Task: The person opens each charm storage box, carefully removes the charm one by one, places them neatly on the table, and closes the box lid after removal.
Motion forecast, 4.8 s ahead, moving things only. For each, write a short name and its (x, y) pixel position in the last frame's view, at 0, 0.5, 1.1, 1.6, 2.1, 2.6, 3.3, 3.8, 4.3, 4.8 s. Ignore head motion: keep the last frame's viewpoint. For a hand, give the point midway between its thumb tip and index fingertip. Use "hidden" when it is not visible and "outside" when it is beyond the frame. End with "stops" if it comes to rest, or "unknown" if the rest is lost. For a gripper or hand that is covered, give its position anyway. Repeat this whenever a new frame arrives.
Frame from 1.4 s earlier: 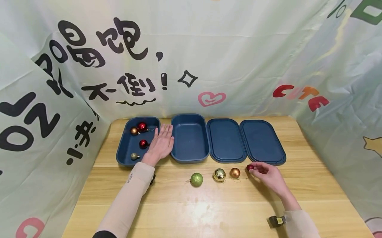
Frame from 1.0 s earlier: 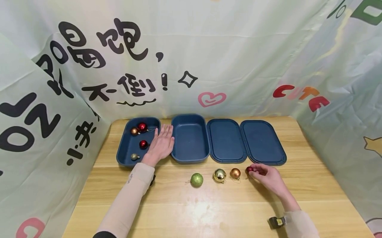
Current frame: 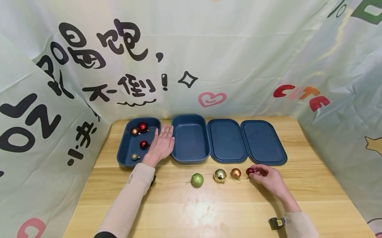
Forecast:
right hand: (255, 173) (255, 172) (255, 172) (257, 166) (233, 149) (196, 140) (163, 141) (144, 146) (139, 149) (135, 153)

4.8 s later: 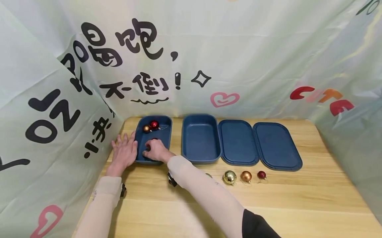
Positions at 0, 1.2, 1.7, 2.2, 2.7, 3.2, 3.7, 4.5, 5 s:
small gold glitter ball ornament: hidden (144, 148) (151, 144) (167, 150) (184, 162) (198, 178) (205, 190) (207, 196) (207, 196)
right hand: (147, 150) (146, 149) (153, 145) (169, 152) (187, 164) (201, 182) (208, 194) (210, 200) (210, 200)

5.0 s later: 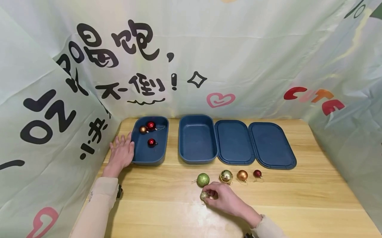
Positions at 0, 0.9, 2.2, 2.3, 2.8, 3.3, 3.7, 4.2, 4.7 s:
right hand: (206, 199) (208, 198) (163, 142) (159, 141) (153, 139) (154, 139) (153, 142) (151, 145) (149, 143)

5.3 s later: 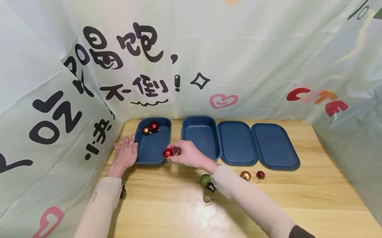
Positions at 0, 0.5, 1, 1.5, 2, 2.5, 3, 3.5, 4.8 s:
shiny red ball ornament: (168, 153) (189, 158) (202, 169) (210, 180) (219, 189) (223, 190) (229, 193) stops
right hand: (170, 156) (191, 160) (204, 171) (213, 184) (222, 192) (226, 193) (232, 196) stops

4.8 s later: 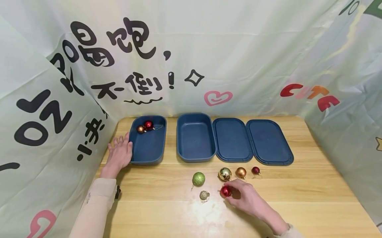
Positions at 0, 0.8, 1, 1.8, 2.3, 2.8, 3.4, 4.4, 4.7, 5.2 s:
copper orange ball ornament: (141, 129) (141, 129) (141, 129) (141, 129) (141, 129) (141, 129) (141, 129) (139, 135) (137, 139) (136, 142)
right hand: (229, 193) (228, 190) (227, 180) (179, 136) (155, 130) (151, 128) (148, 129) (143, 136) (141, 139) (140, 142)

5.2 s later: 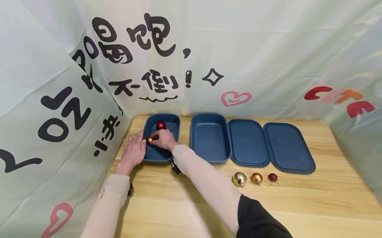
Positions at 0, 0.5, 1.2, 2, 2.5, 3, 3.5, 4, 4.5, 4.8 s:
copper orange ball ornament: (150, 140) (150, 141) (158, 133) (185, 144) (207, 154) (229, 161) (244, 169) (249, 175) (258, 181) (262, 185)
right hand: (154, 140) (153, 141) (161, 134) (188, 146) (209, 155) (232, 164) (247, 172) (254, 178) (261, 184) (265, 188)

